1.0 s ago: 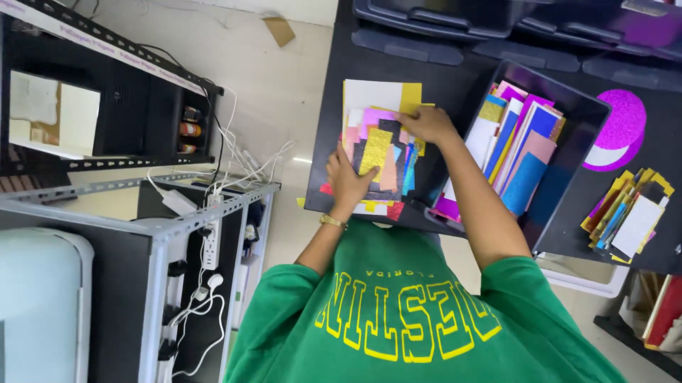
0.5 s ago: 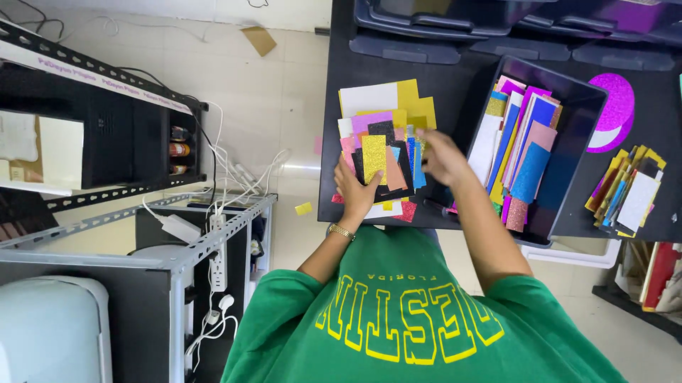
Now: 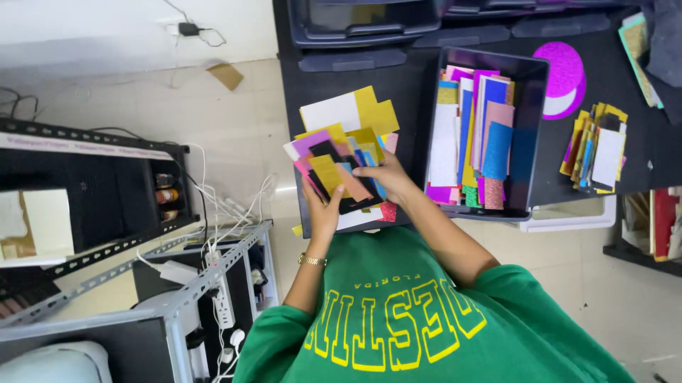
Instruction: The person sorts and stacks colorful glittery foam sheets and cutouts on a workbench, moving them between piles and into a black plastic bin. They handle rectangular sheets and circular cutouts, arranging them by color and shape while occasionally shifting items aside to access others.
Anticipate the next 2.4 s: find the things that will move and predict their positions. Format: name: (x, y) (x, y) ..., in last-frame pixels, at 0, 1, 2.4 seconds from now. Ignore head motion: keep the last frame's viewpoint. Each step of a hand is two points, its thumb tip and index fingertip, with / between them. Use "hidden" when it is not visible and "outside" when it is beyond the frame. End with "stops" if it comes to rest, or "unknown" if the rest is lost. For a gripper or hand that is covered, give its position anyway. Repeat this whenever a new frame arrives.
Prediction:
bunch of colorful glitter foam pieces: (342, 168) (659, 123) (663, 141)
left hand: (344, 186)/(304, 174) (655, 149)/(649, 89) (515, 152)/(520, 133)
right hand: (349, 172)/(358, 154) (616, 152)/(633, 134) (668, 152)/outside

